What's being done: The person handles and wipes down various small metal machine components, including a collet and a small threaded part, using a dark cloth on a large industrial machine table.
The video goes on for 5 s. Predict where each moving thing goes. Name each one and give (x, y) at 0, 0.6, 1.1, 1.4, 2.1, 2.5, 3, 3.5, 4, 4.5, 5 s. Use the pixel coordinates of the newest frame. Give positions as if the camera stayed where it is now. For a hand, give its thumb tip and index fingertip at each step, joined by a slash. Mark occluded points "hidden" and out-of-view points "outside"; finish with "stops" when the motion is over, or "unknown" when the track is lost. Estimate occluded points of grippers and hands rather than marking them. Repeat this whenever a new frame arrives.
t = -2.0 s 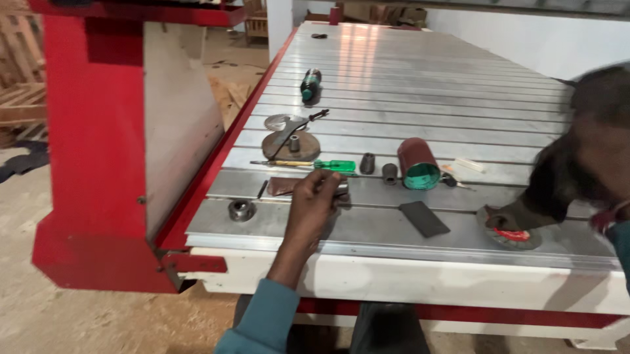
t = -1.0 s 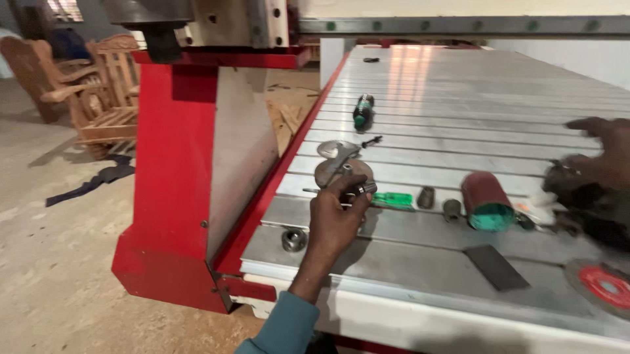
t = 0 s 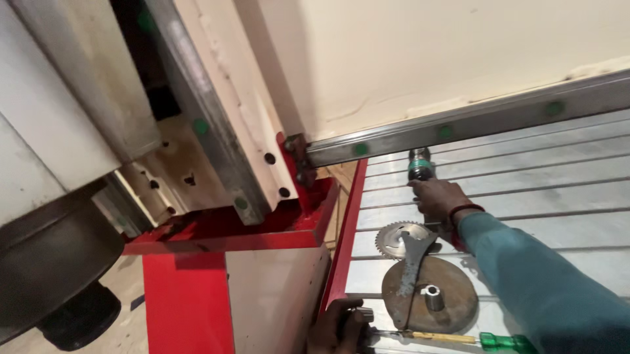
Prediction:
plastic bottle of dark oil with green label: (421, 169) (432, 143) (480, 219) (526, 261) (507, 235) (504, 253) (512, 253) stops
steel collet: (362, 315) (350, 277) (334, 263) (360, 288) outside outside outside (511, 347) outside outside outside
left hand: (359, 314)/(359, 306) (349, 277)/(348, 275) (326, 259)/(334, 256) (398, 322)/(402, 315) outside/(448, 336) outside/(435, 337) outside/(411, 348) outside outside outside outside
right hand: (421, 203)/(411, 183) (445, 134)/(442, 119) (498, 134)/(497, 137) (503, 168)/(520, 158) (481, 176)/(524, 174) (501, 206)/(529, 169) outside/(439, 350) outside/(494, 315) outside outside outside

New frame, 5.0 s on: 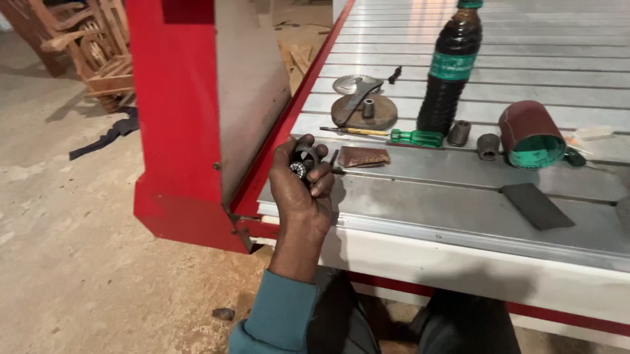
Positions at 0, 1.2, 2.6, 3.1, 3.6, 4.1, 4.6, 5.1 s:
dark olive cloth: hidden (373, 201) (628, 119) (614, 143) stops
steel collet: (297, 170) (233, 188) hidden (343, 165) (344, 160) (406, 131) (409, 135) (381, 151)
round steel collet nut: (304, 156) (253, 168) (329, 163) (349, 157) (348, 156) (369, 151) (374, 154) (374, 157)
left hand: (289, 142)/(307, 143) (214, 157)/(234, 156) (319, 139)/(330, 153) (324, 131)/(358, 151) (328, 140)/(355, 149) (352, 145)/(369, 138) (377, 169)/(375, 136) (383, 174)/(380, 139)
right hand: (561, 173)/(579, 158) (263, 206)/(259, 168) (585, 141)/(590, 120) (489, 139)/(482, 126) (352, 165)/(346, 149) (412, 134)/(410, 122) (418, 135)/(412, 118) (391, 155)/(385, 138)

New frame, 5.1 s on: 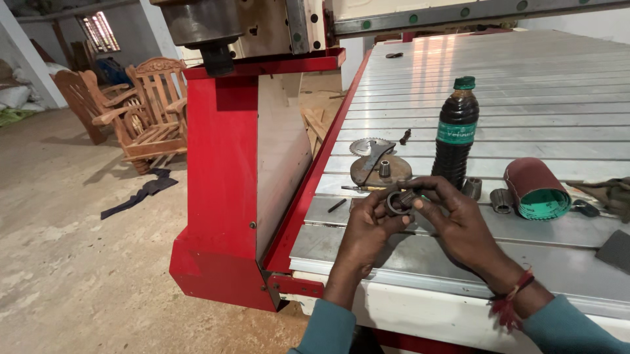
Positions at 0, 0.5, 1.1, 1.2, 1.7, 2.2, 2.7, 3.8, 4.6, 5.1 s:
steel collet: (406, 200) (398, 206) (390, 204) (386, 205) hidden hidden hidden (422, 206) (419, 202) (406, 209)
round steel collet nut: (398, 204) (393, 207) (388, 206) (384, 207) (387, 207) hidden hidden hidden hidden hidden
steel collet: (471, 188) (471, 188) (468, 189) (460, 208) stops
steel collet: (385, 169) (385, 169) (385, 169) (385, 169) (385, 169) (402, 160) (443, 174) (440, 200) (439, 201) (423, 204)
left hand: (409, 220)/(403, 189) (411, 219)/(405, 197) (405, 203)/(406, 201) (405, 202)/(405, 201) (402, 197)/(402, 204) (411, 203)/(395, 201) (417, 200)/(405, 193) (432, 214)/(429, 193) (433, 212)/(430, 191) (423, 220)/(417, 195)
right hand: (416, 203)/(408, 188) (416, 207)/(409, 191) (466, 182)/(474, 180) (476, 178)/(478, 179) (405, 176)/(406, 170) (399, 165)/(399, 153) (441, 179)/(439, 170) (445, 213)/(443, 177) (445, 214)/(443, 182) (436, 218)/(429, 193)

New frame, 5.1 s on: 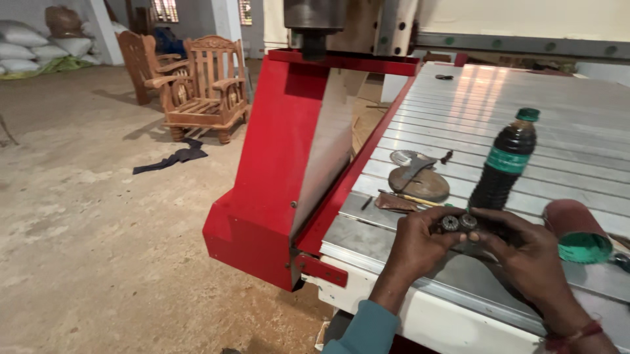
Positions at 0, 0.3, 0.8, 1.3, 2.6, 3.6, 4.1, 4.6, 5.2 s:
steel collet: (450, 223) (423, 214) (368, 195) (362, 199) (577, 260) (495, 294) (471, 306) (462, 321) (539, 285)
steel collet: (469, 221) (441, 212) (389, 186) (384, 192) outside (536, 292) (508, 306) (534, 295) (579, 275)
red sandpaper roll with green inside: (577, 231) (577, 231) (577, 231) (577, 231) (577, 231) (577, 231) (577, 231) (577, 231) (596, 221)
left hand: (466, 236)/(464, 212) (436, 224)/(431, 203) (384, 199)/(378, 183) (377, 203)/(371, 187) (593, 276)/(594, 251) (518, 306)/(510, 282) (488, 317)/(496, 300) (458, 318)/(463, 311) (558, 295)/(557, 279)
right hand: (478, 239)/(475, 214) (460, 223)/(458, 206) (399, 213)/(392, 209) (387, 217)/(387, 212) outside outside outside outside (606, 264)/(575, 208)

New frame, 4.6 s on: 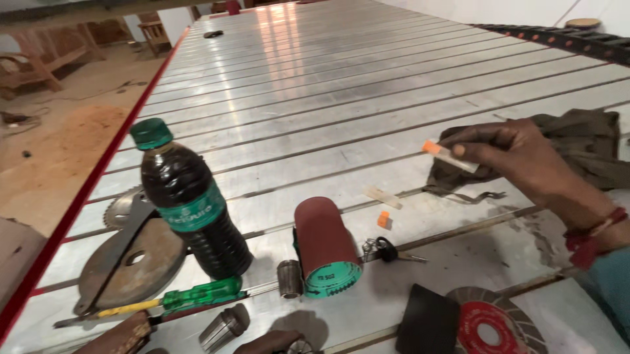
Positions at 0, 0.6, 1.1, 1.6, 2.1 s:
steel collet: (298, 349) outside outside outside outside
steel collet: (319, 340) (326, 344) (334, 353) outside outside
steel collet: (289, 278) (289, 278) (289, 278) (295, 276) (297, 246)
red sandpaper roll with green inside: (326, 247) (319, 244) (434, 139) (413, 151) (413, 151)
clear bit tube with orange cap: (450, 157) (437, 194) (422, 238) hidden hidden
left hand: (291, 353)/(298, 333) outside/(320, 327) outside/(326, 340) outside/(330, 349) outside/(337, 336)
right hand: (454, 151)/(452, 147) (358, 280)/(311, 212) (455, 138)/(446, 110) (315, 289)/(288, 254) (302, 237)/(298, 228)

